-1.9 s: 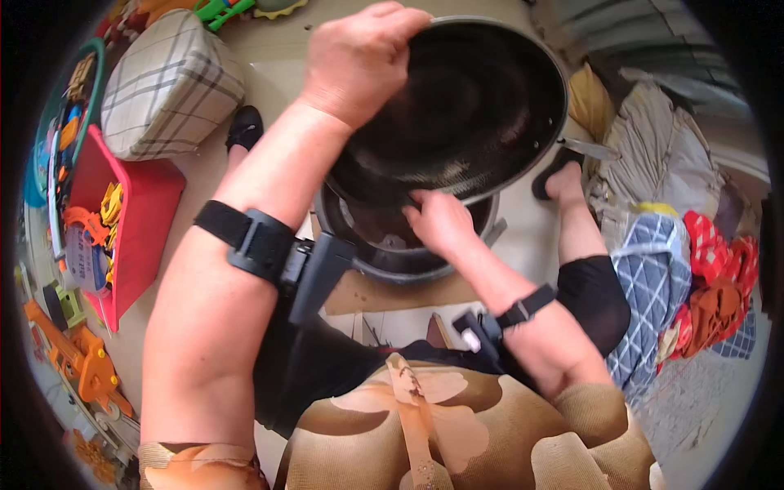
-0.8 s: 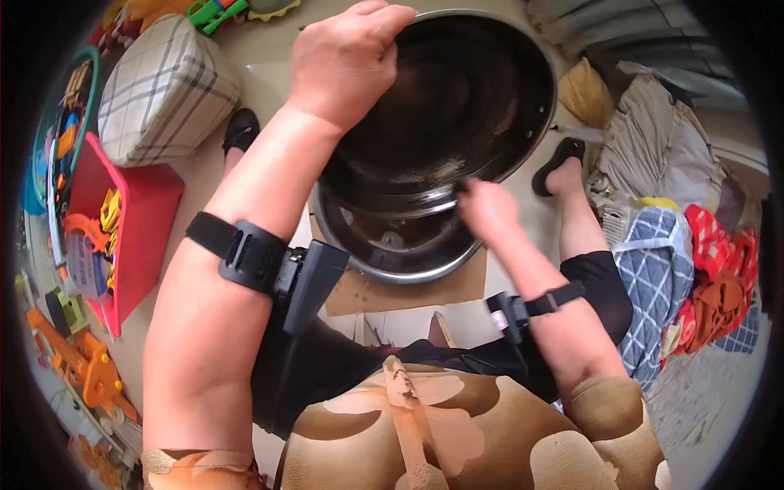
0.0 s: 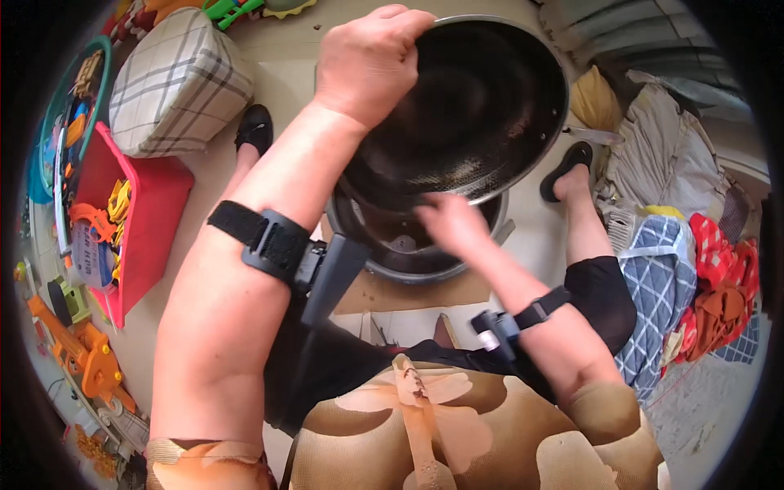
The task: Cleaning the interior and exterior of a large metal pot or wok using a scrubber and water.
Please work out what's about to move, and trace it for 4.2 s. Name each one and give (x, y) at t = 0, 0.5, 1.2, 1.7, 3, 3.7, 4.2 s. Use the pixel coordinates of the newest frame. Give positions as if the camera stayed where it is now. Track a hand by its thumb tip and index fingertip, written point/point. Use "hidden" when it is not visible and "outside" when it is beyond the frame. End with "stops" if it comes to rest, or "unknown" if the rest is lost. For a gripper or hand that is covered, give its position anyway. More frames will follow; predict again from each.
small dark scrubber: (419, 202) (389, 204) (427, 208) (495, 180) (498, 175) (484, 188) (419, 186)
left hand: (418, 30)/(436, 17) (403, 38)/(424, 24) (398, 39)/(421, 25) (413, 34)/(434, 21) (411, 33)/(437, 21) (415, 31)/(439, 21) (419, 37)/(439, 27)
right hand: (421, 209)/(423, 202) (397, 208)/(399, 200) (427, 213)/(429, 205) (493, 193)/(493, 192) (483, 182)/(479, 175) (483, 197)/(476, 192) (424, 188)/(420, 183)

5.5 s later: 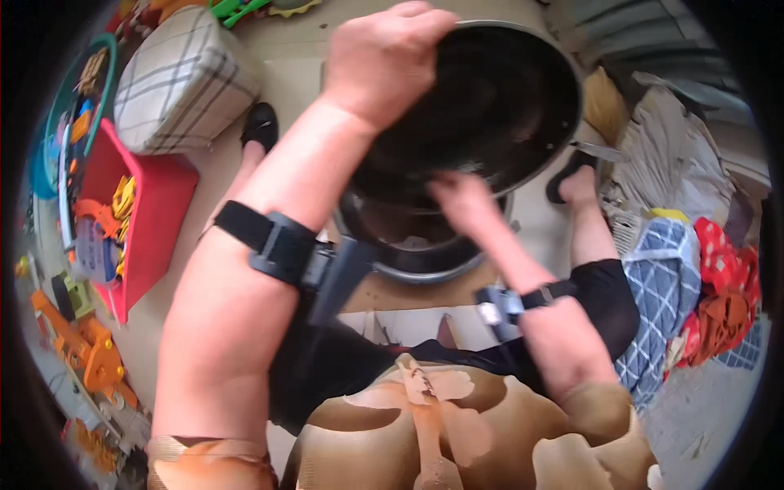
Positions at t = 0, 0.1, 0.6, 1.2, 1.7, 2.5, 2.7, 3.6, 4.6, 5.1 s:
small dark scrubber: (432, 181) (493, 182) (431, 183) (425, 188) (501, 179) (433, 192) (487, 181) (478, 162) (495, 157) (469, 186)
right hand: (450, 182)/(451, 173) (489, 186)/(487, 182) (435, 184)/(437, 177) (430, 193)/(428, 187) (473, 187)/(468, 187) (438, 191)/(436, 185) (479, 181)/(475, 177) (471, 164)/(468, 158) (482, 176)/(479, 171) (472, 185)/(470, 177)

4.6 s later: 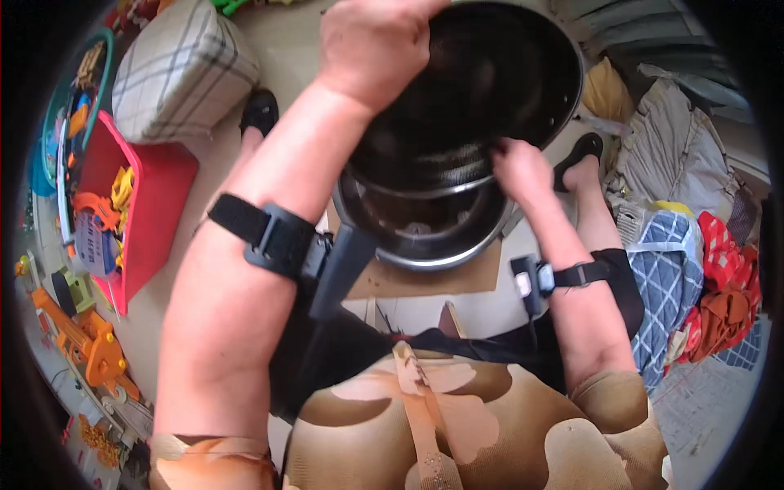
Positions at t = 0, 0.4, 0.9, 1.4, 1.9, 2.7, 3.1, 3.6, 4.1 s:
small dark scrubber: (495, 147) (469, 176) (384, 169) (439, 180) (501, 154) (389, 175) (499, 163) (494, 151) (483, 170)
right hand: (483, 165)/(480, 161) (472, 175)/(471, 167) (385, 173)/(383, 168) (443, 179)/(443, 169) (504, 158)/(503, 151) (387, 182)/(385, 169) (498, 168)/(499, 158) (496, 158)/(497, 149) (483, 179)/(482, 169)

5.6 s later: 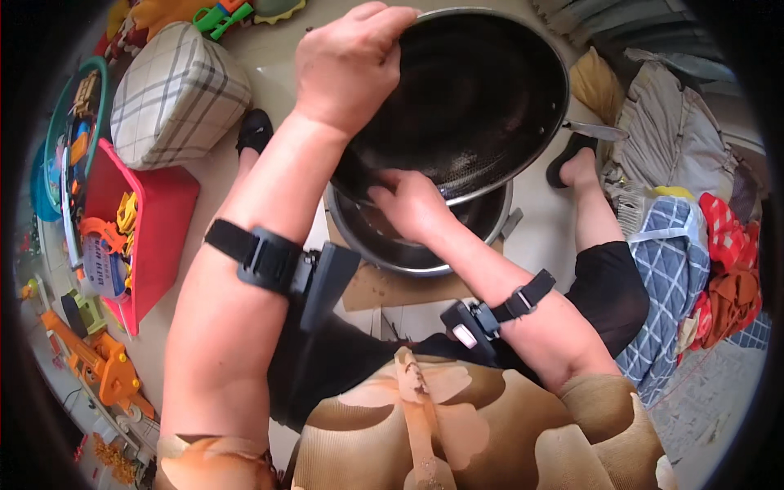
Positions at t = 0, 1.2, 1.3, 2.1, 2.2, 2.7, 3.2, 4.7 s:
small dark scrubber: (375, 185) (389, 194) (418, 194) (487, 173) (409, 194) (417, 193) (467, 183) (491, 174)
left hand: (392, 24)/(415, 10) (382, 32)/(400, 13) (383, 32)/(402, 13) (387, 30)/(409, 13) (388, 29)/(409, 13) (388, 30)/(408, 14) (381, 27)/(397, 12) (393, 27)/(416, 9)
right hand: (375, 189)/(371, 178) (407, 196)/(405, 183) (432, 196)/(430, 184) (475, 182)/(474, 173) (419, 198)/(418, 189) (427, 196)/(425, 186) (455, 188)/(454, 182) (485, 178)/(481, 166)

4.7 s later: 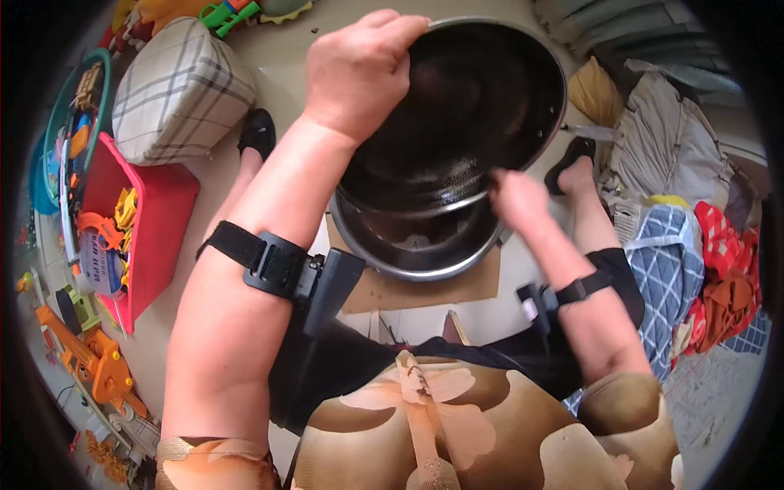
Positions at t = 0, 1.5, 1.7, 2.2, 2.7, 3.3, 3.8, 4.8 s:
small dark scrubber: (491, 183) (376, 192) (490, 180) (455, 190) (398, 198) (450, 195) (393, 201) (374, 197)
right hand: (485, 186)/(482, 174) (387, 205)/(385, 192) (484, 184)/(481, 175) (462, 194)/(456, 188) (425, 205)/(425, 193) (449, 198)/(448, 186) (413, 207)/(411, 191) (389, 205)/(386, 194)

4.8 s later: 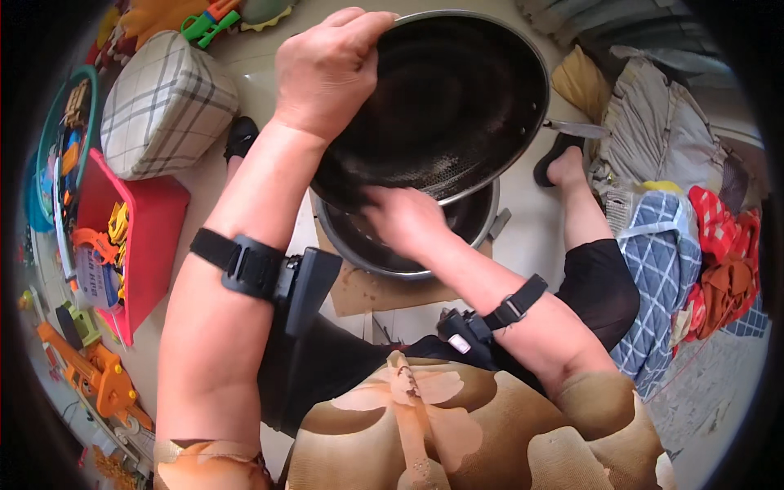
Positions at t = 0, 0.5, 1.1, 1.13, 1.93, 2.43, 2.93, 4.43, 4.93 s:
small dark scrubber: (364, 198) (432, 197) (399, 196) (378, 197) (483, 170) (428, 195) (368, 198) (412, 192) (441, 193)
left hand: (380, 30)/(400, 14) (372, 37)/(392, 18) (372, 25)/(397, 10) (368, 24)/(395, 9) (364, 33)/(387, 14) (367, 35)/(386, 16) (360, 37)/(388, 19) (384, 33)/(411, 19) (384, 32)/(409, 20)
right hand: (378, 206)/(375, 195) (441, 200)/(437, 195) (416, 198)/(413, 183) (383, 209)/(381, 192) (481, 176)/(481, 161) (430, 202)/(428, 188) (373, 204)/(369, 192) (412, 198)/(415, 191) (445, 198)/(444, 190)

